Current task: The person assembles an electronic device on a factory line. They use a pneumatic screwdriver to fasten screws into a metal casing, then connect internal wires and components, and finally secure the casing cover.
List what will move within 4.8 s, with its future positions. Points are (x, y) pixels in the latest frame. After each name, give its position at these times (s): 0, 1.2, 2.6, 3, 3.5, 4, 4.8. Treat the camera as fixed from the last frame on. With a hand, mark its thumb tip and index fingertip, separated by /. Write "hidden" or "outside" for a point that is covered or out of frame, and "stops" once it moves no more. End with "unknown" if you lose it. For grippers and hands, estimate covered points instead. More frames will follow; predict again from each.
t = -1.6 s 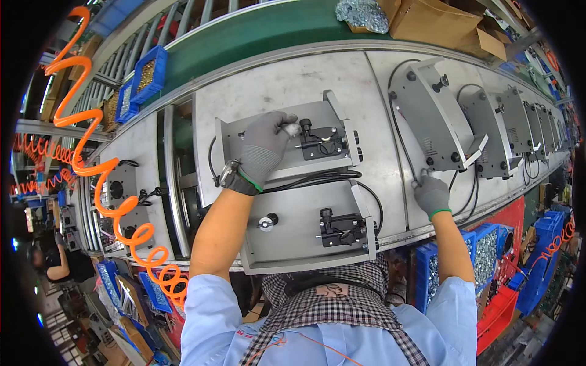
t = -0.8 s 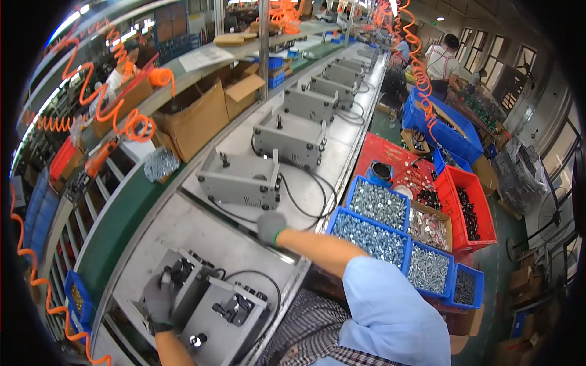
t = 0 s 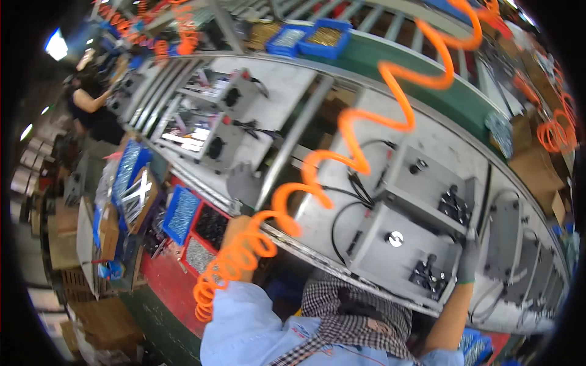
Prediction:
grey metal welder casing: (432, 188) (432, 188) (407, 190) (405, 189) (402, 188) (398, 186) (393, 186)
white conveyor pallet: (233, 119) (184, 98) stops
left hand: (254, 169)/(248, 162) (238, 277)/(230, 274) (409, 216)/(430, 192) (410, 215)/(433, 191) stops
right hand: (471, 229)/(464, 223) (327, 320)/(323, 313) (485, 246)/(488, 239) (489, 249)/(491, 238) stops

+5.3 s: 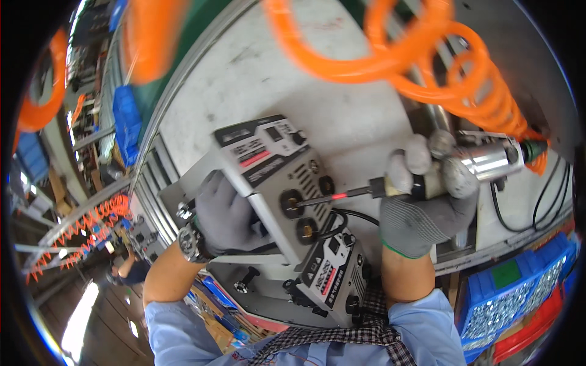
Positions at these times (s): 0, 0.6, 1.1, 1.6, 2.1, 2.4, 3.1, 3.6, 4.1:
grey metal welder casing: (288, 284) (288, 284) (288, 284) (288, 284) (296, 263) (295, 264) (282, 267) (287, 259) (288, 260)
silver pneumatic screwdriver: (449, 172) (447, 173) (446, 141) (485, 275) (478, 283) (471, 276) (467, 271) (467, 257) (466, 265)
left hand: (278, 220)/(261, 177) (284, 217)/(267, 175) (304, 206)/(279, 182) (265, 189)/(270, 172) (327, 286)/(330, 260) (326, 283)/(323, 261) (332, 283)/(325, 260) (333, 275)/(329, 253) (334, 282)/(334, 258)
right hand: (474, 176)/(463, 144) (464, 176)/(461, 152) (450, 122)/(440, 114) (497, 275)/(503, 255) (488, 285)/(502, 262) (474, 272)/(473, 269) (474, 271)/(487, 244) (476, 253)/(484, 232) (475, 260)/(479, 246)

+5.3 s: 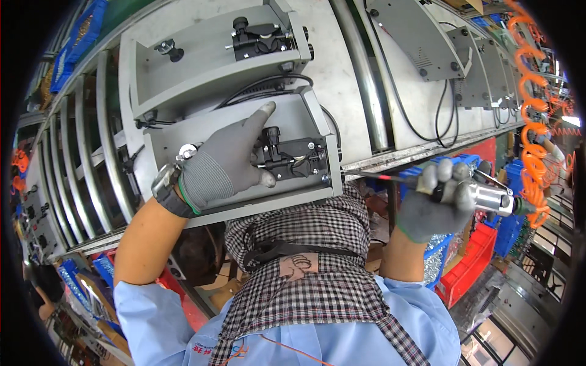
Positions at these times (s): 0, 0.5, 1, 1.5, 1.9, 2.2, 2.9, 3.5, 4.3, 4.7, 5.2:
grey metal welder casing: (245, 157) (246, 151) (244, 157) (244, 168) (246, 169) (247, 170) (247, 168) (250, 158) stops
silver pneumatic screwdriver: (462, 194) (441, 223) (437, 228) (411, 262) (411, 248) (414, 263) (419, 241) (396, 227) (402, 207) (377, 181) (458, 181)
left hand: (264, 181)/(269, 106) (274, 172)/(272, 107) (273, 178)/(271, 112) (273, 193)/(280, 124) (273, 193)/(279, 127) (275, 198)/(281, 134) (267, 188)/(282, 125) (289, 126)/(286, 126) (289, 126)/(286, 130) (253, 97)/(261, 60) (244, 67)/(273, 26)
right hand: (466, 191)/(461, 170) (401, 215)/(413, 172) (349, 228)/(416, 168) (342, 251)/(407, 197) (345, 251)/(404, 178) (352, 259)/(436, 206) (346, 234)/(417, 172) (336, 226)/(370, 166) (330, 213)/(430, 103) (290, 199)/(320, 117) (376, 254)/(460, 116)

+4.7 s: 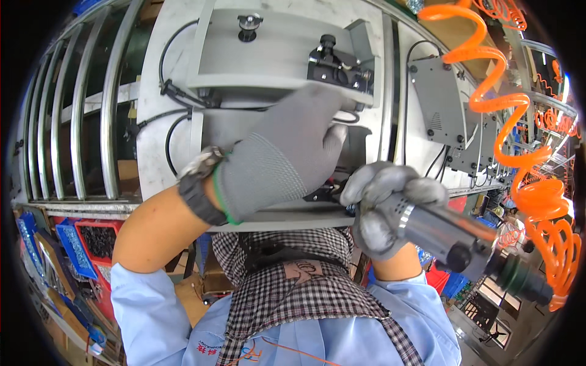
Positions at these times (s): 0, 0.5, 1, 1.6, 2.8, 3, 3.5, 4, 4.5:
grey metal welder casing: (286, 55) (295, 68) (293, 79) (291, 79) (290, 84) (288, 86) (289, 84) (293, 85) (297, 84)
silver pneumatic screwdriver: (435, 233) (476, 243) (477, 134) (475, 141) (474, 131) (473, 133) (473, 114) (476, 98) (454, 77)
left hand: (333, 125)/(353, 96) (308, 81)/(344, 53) (300, 83)/(338, 59) (300, 85)/(342, 58) (306, 99)/(341, 61) (305, 100)/(340, 61) (305, 99)/(341, 60) (311, 94)/(338, 56) (311, 78)/(339, 64)
right hand: (356, 228)/(414, 184) (430, 274)/(486, 216) (453, 131)/(469, 109) (451, 137)/(478, 119) (457, 138)/(461, 114) (460, 141)/(452, 123) (429, 120)/(468, 90) (446, 114)/(466, 69) (434, 89)/(435, 67)

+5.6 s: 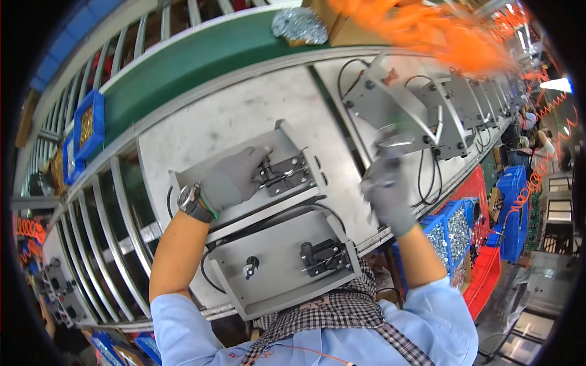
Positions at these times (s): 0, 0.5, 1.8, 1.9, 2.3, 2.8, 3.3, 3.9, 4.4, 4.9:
silver pneumatic screwdriver: (389, 160) hidden hidden hidden hidden hidden (333, 205) stops
small black plastic parts: hidden hidden (169, 327) (167, 328) (176, 338) (292, 297) (314, 291) (290, 284) (303, 301) (326, 291)
left hand: (254, 180)/(270, 149) (180, 287)/(158, 285) (165, 326)/(163, 324) (164, 329)/(162, 326) (171, 335)/(166, 331) (283, 293)/(290, 282) (313, 301)/(314, 289) (297, 287)/(291, 272) (318, 302)/(309, 290) (319, 295)/(324, 274)
right hand: (365, 183)/(371, 163) (358, 177)/(366, 157) (299, 270)/(289, 259) (297, 271)/(287, 262) (305, 273)/(296, 258) (299, 298)/(291, 290) (320, 298)/(321, 290) (346, 251)/(346, 248) (344, 269)/(344, 261) (333, 301)/(329, 291)

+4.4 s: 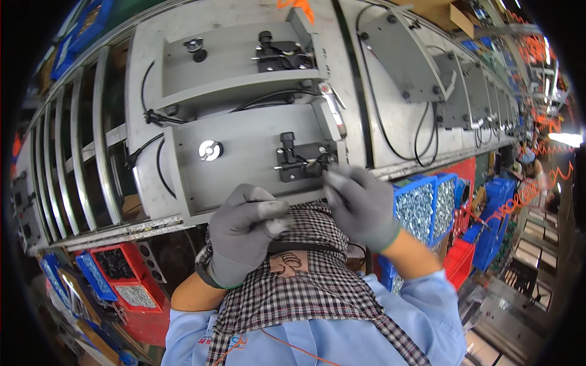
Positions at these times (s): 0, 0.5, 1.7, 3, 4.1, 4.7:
grey metal welder casing: (238, 66) (238, 66) (238, 62) (207, 75) stops
silver pneumatic screwdriver: (333, 110) (333, 110) (333, 122) (361, 88) (356, 89) (361, 94)
small black plastic parts: (270, 216) (301, 211) hidden hidden hidden hidden
left hand: (288, 222)/(281, 200) (291, 215)/(304, 186) (274, 92)/(262, 82) (146, 286)/(141, 286) (132, 293)/(133, 286) (131, 296)/(133, 292)
right hand: (328, 190)/(331, 178) (308, 227)/(305, 212) (322, 133)/(345, 106) (349, 109)/(335, 90) (338, 102)/(322, 95) (348, 101)/(330, 94)

